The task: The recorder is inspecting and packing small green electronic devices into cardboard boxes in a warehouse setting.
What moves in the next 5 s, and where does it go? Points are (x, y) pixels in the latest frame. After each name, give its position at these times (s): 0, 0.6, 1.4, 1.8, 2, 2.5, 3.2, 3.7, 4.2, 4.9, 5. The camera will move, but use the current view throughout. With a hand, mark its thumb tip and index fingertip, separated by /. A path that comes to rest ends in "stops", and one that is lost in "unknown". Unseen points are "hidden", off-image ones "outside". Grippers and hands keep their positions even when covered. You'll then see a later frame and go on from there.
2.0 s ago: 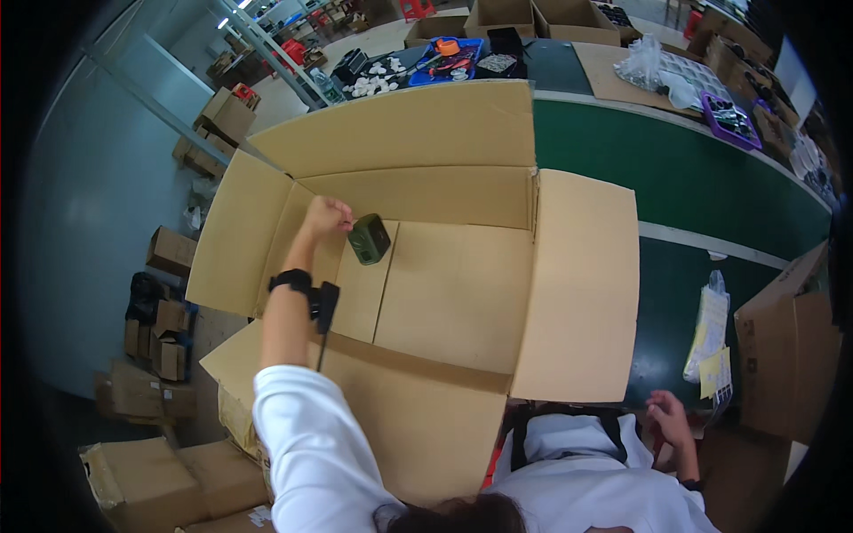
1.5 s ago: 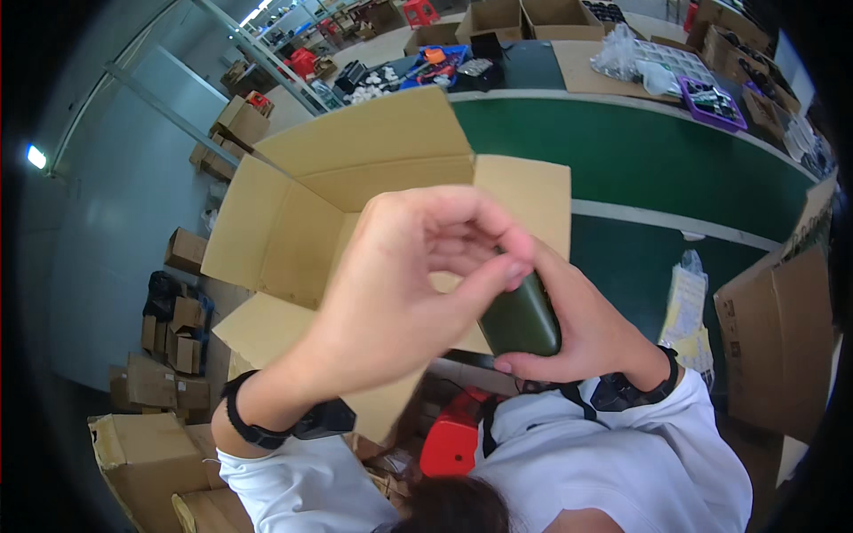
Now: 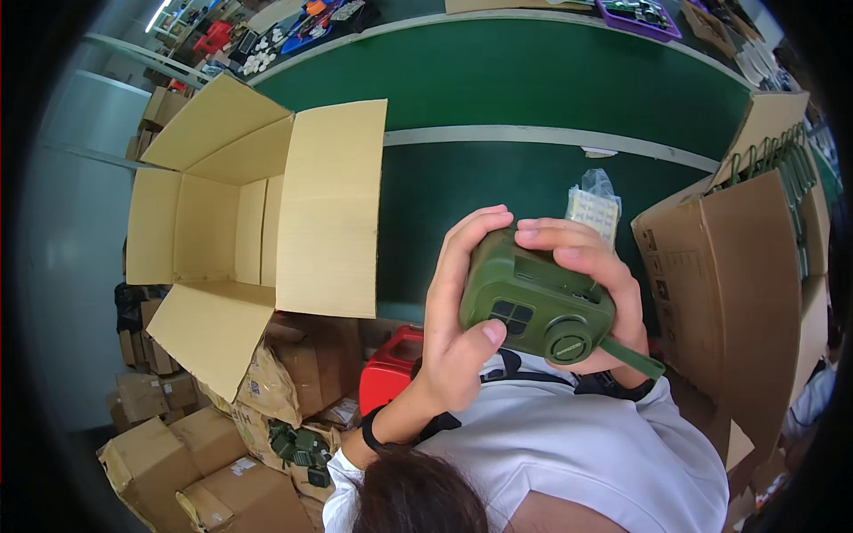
green portable speaker: (536, 300) (526, 299) (517, 300) (540, 302) (513, 300) (510, 269) (531, 282) (534, 136) (580, 86) hidden hidden
large empty cardboard box: (253, 229) (253, 229) (253, 229) (253, 229) (253, 229) (253, 229) (253, 229) (253, 229) (251, 246) (304, 332) (285, 377)
left hand: (508, 322)/(503, 223) (516, 333)/(506, 222) (496, 396)/(482, 260) (482, 381)/(467, 231) (484, 299)/(470, 228) (481, 310)/(471, 239) (537, 351)/(487, 220) (474, 334)/(443, 274) (281, 295)/(284, 297) (309, 458)/(297, 449) (303, 489)/(287, 482)
right hand: (532, 340)/(557, 255) (534, 342)/(544, 279) (559, 323)/(559, 313) (563, 326)/(582, 262) (567, 261)/(535, 221) (560, 222)/(520, 232) (595, 248)/(538, 184) (553, 131)/(544, 135) (577, 99)/(599, 105) (373, 207)/(370, 186) (309, 285)/(296, 250)

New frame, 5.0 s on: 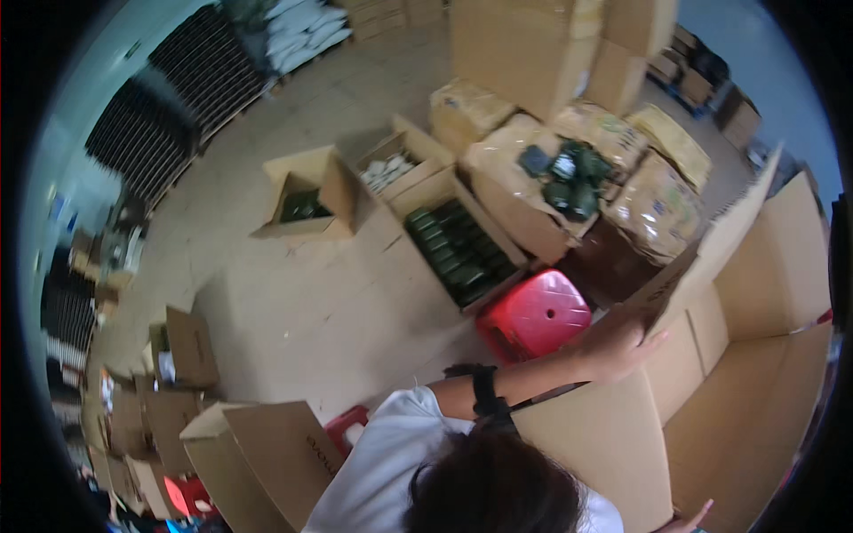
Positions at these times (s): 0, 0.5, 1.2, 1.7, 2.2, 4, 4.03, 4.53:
large empty cardboard box: (700, 373) (535, 261) (305, 334) (247, 283) (264, 115) hidden hidden hidden
left hand: (666, 338)/(678, 313) (436, 295)/(425, 278) (257, 377)/(257, 377) (220, 322)/(224, 327) (233, 155)/(235, 154) (438, 368)/(443, 369) (424, 366)/(430, 366) (264, 352)/(269, 358)
right hand: (710, 500)/(721, 489) (766, 351)/(763, 320) (565, 308)/(564, 282) (364, 282)/(364, 292) (369, 93)/(371, 91) (292, 266)/(304, 267) (287, 269)/(299, 269) (271, 274)/(278, 272)

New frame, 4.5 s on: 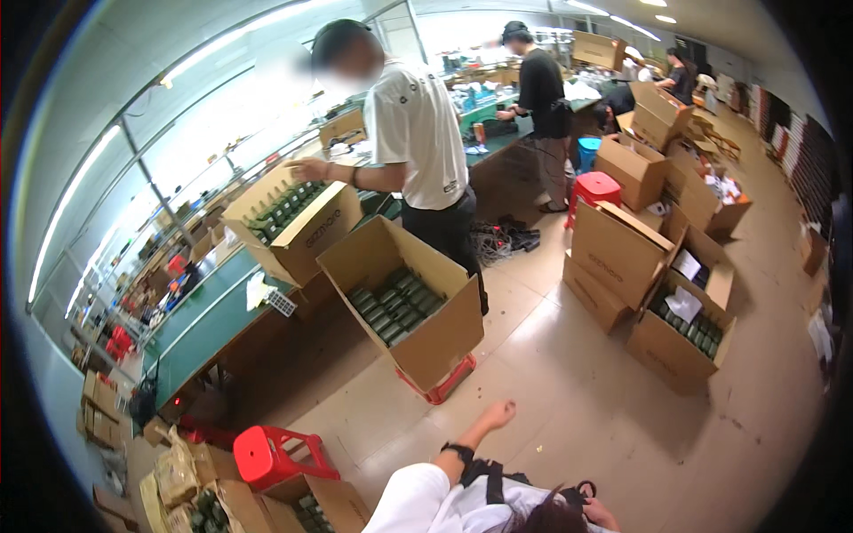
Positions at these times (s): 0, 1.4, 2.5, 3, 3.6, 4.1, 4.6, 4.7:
left hand: (510, 411)/(510, 406) outside unknown
right hand: (571, 497)/(568, 502) (697, 460)/(697, 466) (605, 492)/(597, 491) outside outside outside unknown

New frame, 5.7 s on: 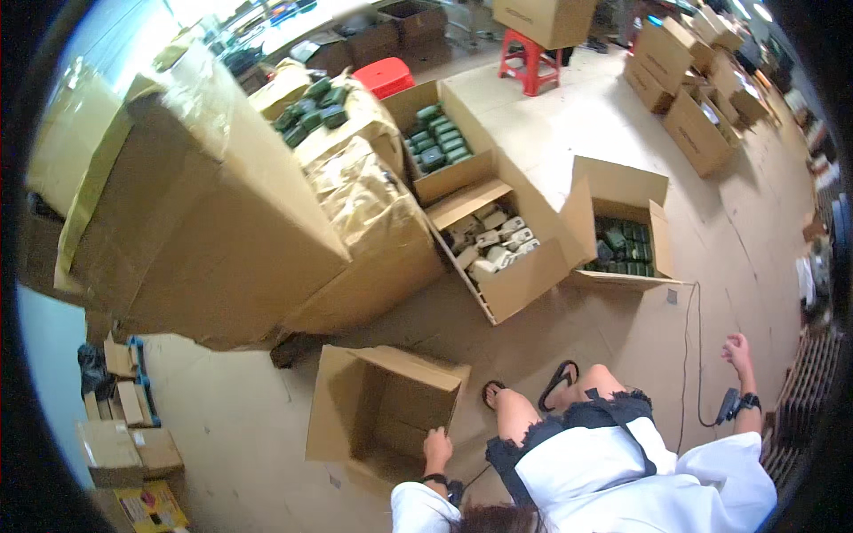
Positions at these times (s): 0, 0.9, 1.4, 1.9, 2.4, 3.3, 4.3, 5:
large empty cardboard box: (386, 410) (485, 382) hidden hidden hidden hidden hidden hidden
white handwritten paper note: (710, 115) (710, 115) (710, 115) (710, 115) (710, 115) (710, 115) (710, 115) (684, 160)
left hand: (446, 438)/(444, 433) (556, 384)/(552, 384) (614, 279)/(609, 282) (654, 246)/(650, 251) (678, 228)/(673, 231) (713, 191)/(709, 194) (669, 97)/(659, 93) (672, 96)/(668, 96)
right hand: (730, 345)/(731, 338) (769, 340)/(770, 334) unknown

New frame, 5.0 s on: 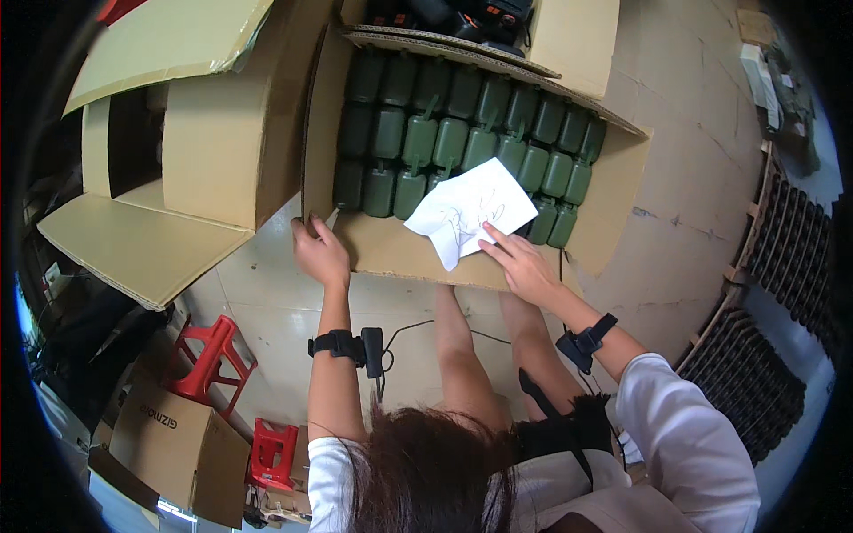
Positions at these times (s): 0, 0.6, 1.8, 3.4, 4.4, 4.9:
cardboard box full of green speakers: (467, 163) (462, 164) (446, 243) (404, 261) stops
white handwritten paper note: (471, 211) (427, 282) stops
left hand: (315, 214)/(309, 223) (322, 198)/(310, 192) (408, 362)/(414, 364) (428, 415)/(432, 402) (544, 383)/(541, 364) (521, 353)/(536, 324)
right hand: (511, 261)/(491, 240) (596, 224)/(600, 222) (577, 220)/(579, 207) (669, 237)/(667, 213) (471, 265)/(444, 246) (294, 352)/(273, 339)

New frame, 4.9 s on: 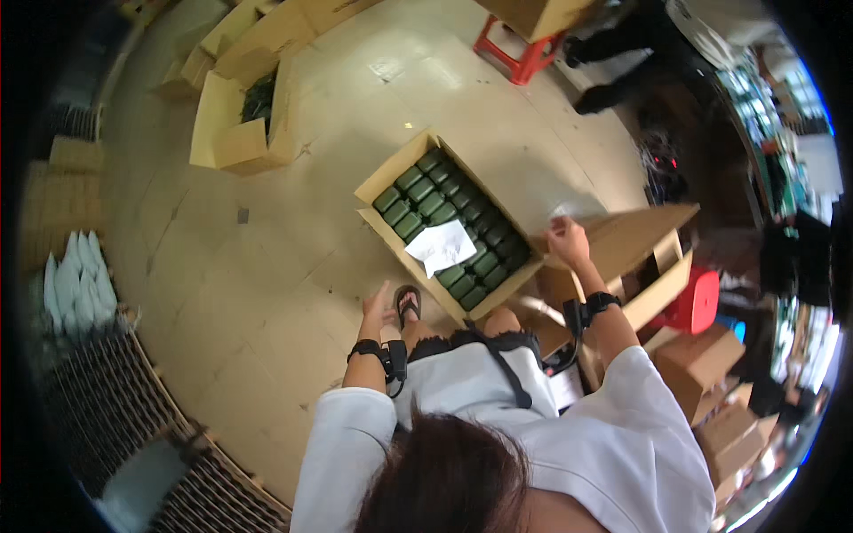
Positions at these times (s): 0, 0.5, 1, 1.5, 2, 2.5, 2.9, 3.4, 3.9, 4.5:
cardboard box full of green speakers: (448, 227) (443, 236) (455, 226) (436, 229) (455, 188) (478, 109) (483, 124) (469, 96) stops
left hand: (389, 283)/(384, 296) (407, 259)/(403, 272) (423, 255)/(425, 266) (416, 276)/(420, 288) (410, 233)/(405, 243) (437, 102)/(438, 109) (365, 167)/(367, 170) (260, 254)/(262, 257) (292, 110)/(296, 114) (341, 8)/(341, 16)
right hand: (549, 233)/(556, 223) (496, 220)/(510, 207) (516, 213)/(525, 215) (479, 184)/(480, 185) (507, 152)/(507, 154) (552, 134)/(562, 138) (529, 136)/(541, 134) (501, 157)/(501, 169) (499, 185)/(499, 188) (353, 292)/(342, 288)

